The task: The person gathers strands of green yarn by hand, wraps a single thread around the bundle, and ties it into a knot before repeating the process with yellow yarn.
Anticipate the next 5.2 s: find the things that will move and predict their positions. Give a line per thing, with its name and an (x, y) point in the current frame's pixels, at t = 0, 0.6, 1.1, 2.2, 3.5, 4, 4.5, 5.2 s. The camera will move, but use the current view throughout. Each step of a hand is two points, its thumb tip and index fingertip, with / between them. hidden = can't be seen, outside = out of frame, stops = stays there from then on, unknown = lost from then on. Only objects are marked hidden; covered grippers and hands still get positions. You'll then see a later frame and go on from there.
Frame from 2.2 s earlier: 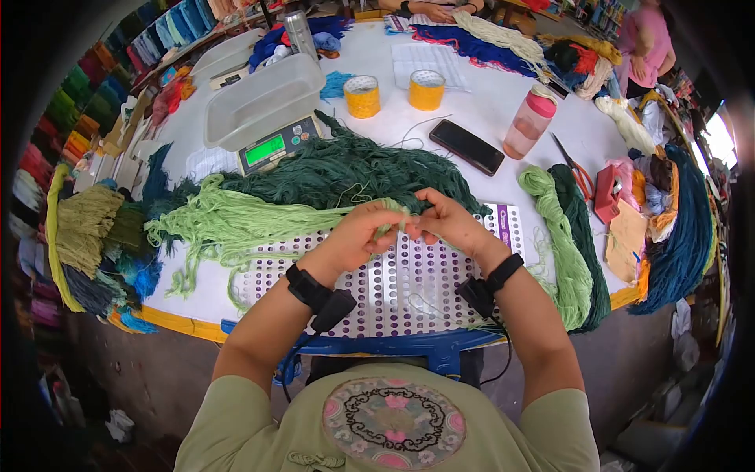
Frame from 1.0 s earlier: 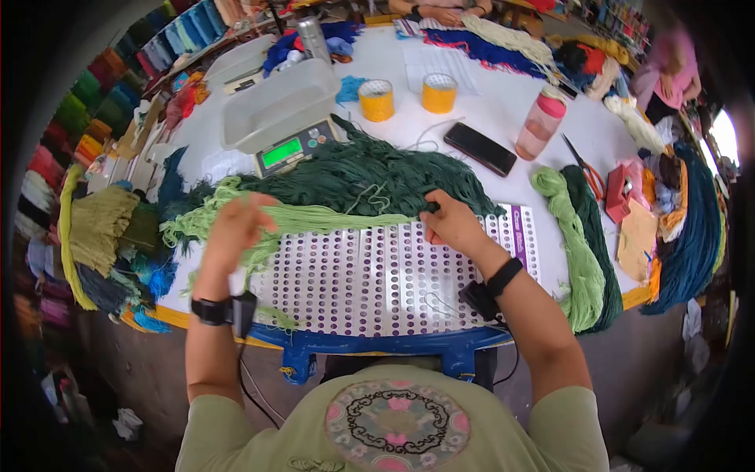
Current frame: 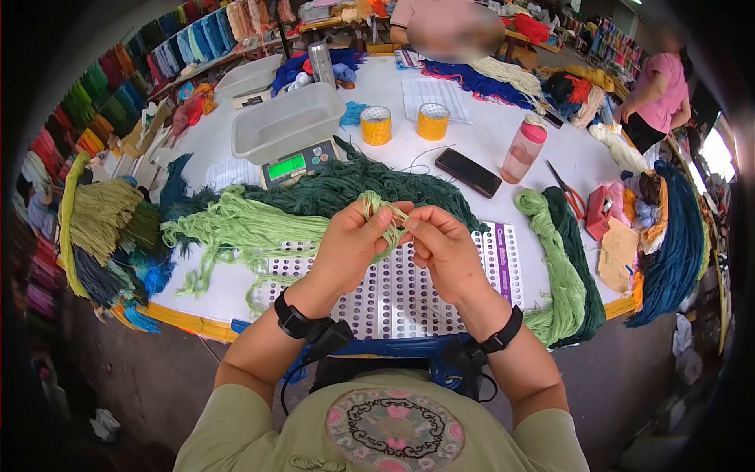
small bunch of light green strands: (380, 217) (398, 217) (389, 218) (283, 213) (381, 216) (379, 212) (384, 221) (303, 204)
left hand: (389, 208)/(405, 209) (391, 205)/(414, 205) (380, 196)/(392, 206) (291, 181)/(308, 178) (412, 231)/(412, 236) (411, 228)/(413, 230) (405, 232)/(400, 237) (312, 183)/(349, 192)
right hand: (413, 220)/(409, 224) (415, 220)/(410, 223) (430, 223)/(423, 228) (529, 210)/(524, 202) (435, 231)/(435, 218) (436, 232)/(434, 218) (433, 228)/(429, 220) (419, 222)/(422, 211)

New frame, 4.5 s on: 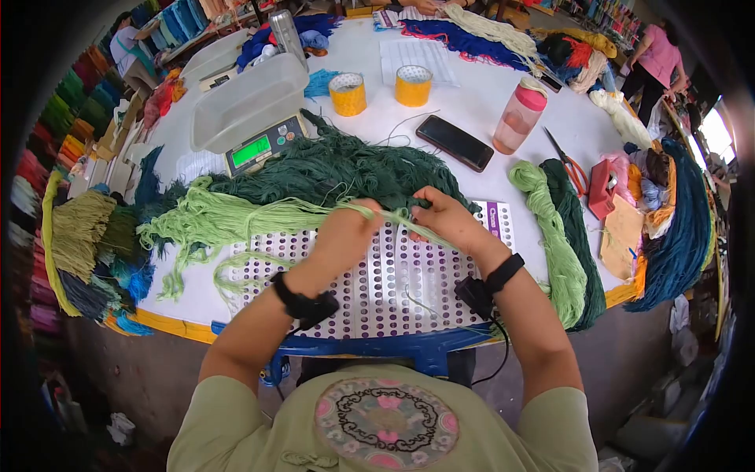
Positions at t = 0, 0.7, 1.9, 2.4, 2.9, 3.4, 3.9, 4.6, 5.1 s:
small bunch of light green strands: (354, 209) (247, 210) (361, 224) (469, 230) (512, 251) (496, 241) (498, 239) (405, 210) (423, 221)
left hand: (379, 221)/(374, 226) (252, 186)/(299, 189) (309, 179)/(399, 195) (270, 186)/(327, 207) (353, 198)/(364, 197) (412, 231)/(404, 231) (415, 214)/(414, 220) (389, 202)/(392, 209) (416, 223)/(425, 221)
right hand: (412, 213)/(409, 202) (392, 211)/(396, 197) (377, 231)/(374, 229) (576, 198)/(567, 200) (496, 189)/(492, 191) (423, 215)/(423, 217) (427, 216)/(427, 214) (429, 215)/(430, 200) (427, 220)/(428, 198)

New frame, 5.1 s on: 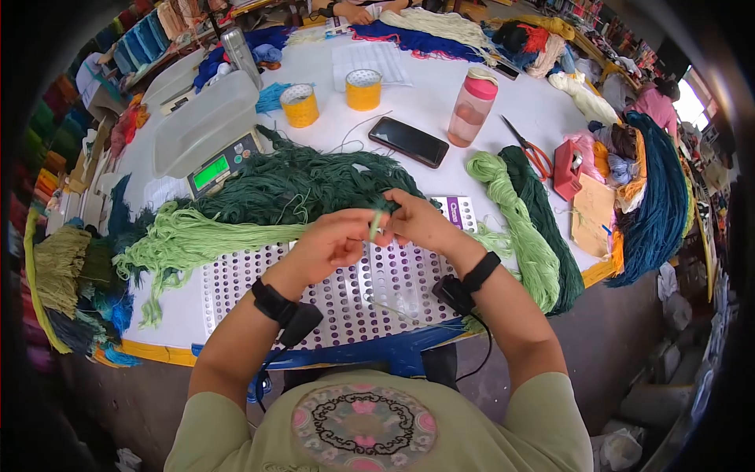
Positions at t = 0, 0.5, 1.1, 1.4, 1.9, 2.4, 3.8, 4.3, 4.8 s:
light green yarn hank: (525, 230) (525, 230) (525, 230) (520, 248) (86, 355) (127, 348) (258, 456) (108, 358) (77, 249)
small bunch of light green strands: (377, 224) (321, 217) hidden hidden hidden hidden hidden hidden hidden
left hand: (369, 227)/(378, 224) (271, 216)/(265, 226) (190, 247)/(199, 247) (243, 250)/(256, 234) (260, 273)/(205, 168) (225, 247)/(223, 221) (189, 366)/(252, 323) unknown
right hand: (382, 223)/(383, 200) (380, 212)/(382, 207) (465, 194)/(460, 176) (522, 185)/(518, 168) (299, 225)/(274, 137) (278, 219)/(264, 197) (428, 57)/(394, 61) (379, 225)/(375, 209) (437, 195)/(429, 200)

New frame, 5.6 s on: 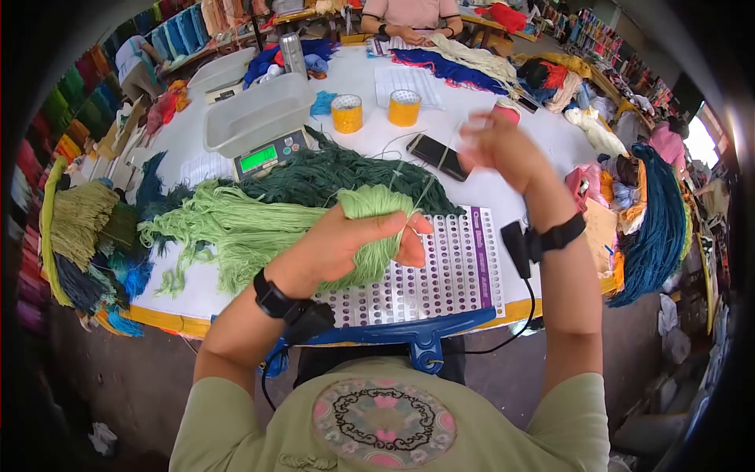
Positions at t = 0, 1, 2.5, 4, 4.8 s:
light green yarn hank: (348, 230) (345, 206) (337, 196) (323, 220) (337, 215)
thin light green yarn strand: hidden (408, 196) (408, 196) (519, 235) (521, 235)
left hand: (399, 212)/(424, 221) (399, 200)/(406, 185) (370, 183)/(391, 185) (415, 228)/(412, 230) (417, 213)/(415, 222)
right hand: (477, 122)/(470, 116) (418, 202)/(415, 205) (435, 211)/(430, 221) (428, 215)/(430, 215) (430, 213)/(431, 201)

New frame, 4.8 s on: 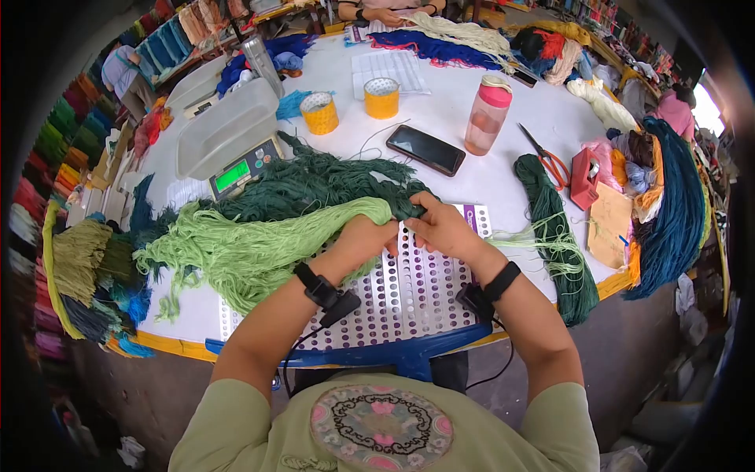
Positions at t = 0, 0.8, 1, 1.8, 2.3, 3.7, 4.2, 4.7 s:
light green yarn hank: (307, 234) (313, 243) (304, 231) (274, 241) (266, 248) (270, 248) (245, 255) (254, 225)
thin light green yarn strand: (519, 240) (516, 243) (386, 225) hidden hidden hidden hidden hidden
thin light green yarn strand: hidden hidden hidden hidden (345, 232) (358, 224) (481, 247) (517, 263)
left hand: (395, 223)/(395, 232) (405, 241)/(410, 236) (346, 220)/(341, 229) (305, 202)/(352, 197) (333, 229)/(348, 212) (333, 222)/(359, 207) (176, 220)/(174, 217) (310, 199)/(328, 194)
right hand: (410, 222)/(412, 207) (410, 224)/(408, 207) (407, 217)/(407, 210) (346, 233)/(344, 224) (357, 233)/(354, 234) (362, 237)/(357, 236) (592, 209)/(588, 216) (485, 206)/(478, 202)

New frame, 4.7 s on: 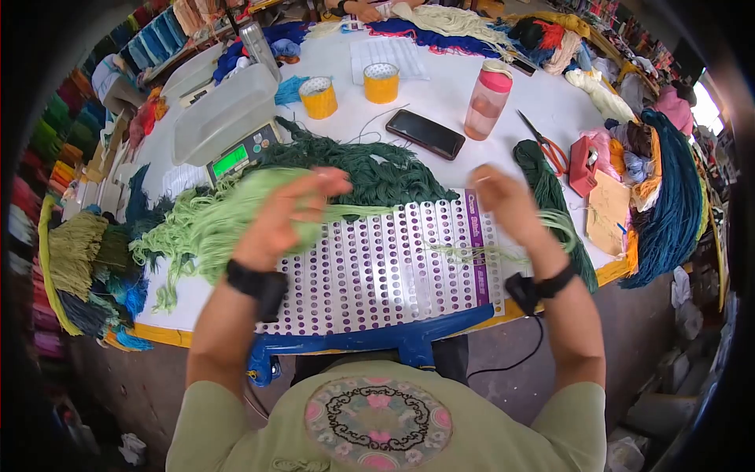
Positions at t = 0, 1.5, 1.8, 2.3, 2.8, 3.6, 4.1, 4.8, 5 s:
light green yarn hank: (254, 206) (330, 200) (321, 209) (232, 228) (298, 221) (283, 228) (289, 223) (215, 239) (246, 223)
thin light green yarn strand: (519, 245) (459, 245) (425, 215) (337, 208) hidden hidden hidden hidden hidden
thin light green yarn strand: hidden hidden hidden hidden hidden (372, 202) (379, 197) (542, 254) (526, 257)
left hand: (312, 179)/(329, 175) (418, 219)/(428, 218) (393, 210)/(392, 209) (203, 176)/(215, 181) (352, 189)/(387, 175) (344, 195)/(375, 184) (369, 203)/(379, 182) (135, 202)/(139, 197) (253, 164)/(272, 154)
right hand: (487, 188)/(480, 184) (424, 208)/(422, 189) (425, 200)/(424, 193) (421, 200)/(424, 195) (376, 218)/(371, 208) (400, 197)/(389, 204) (391, 208)/(384, 211) (657, 225)/(652, 225) (566, 192)/(561, 184)

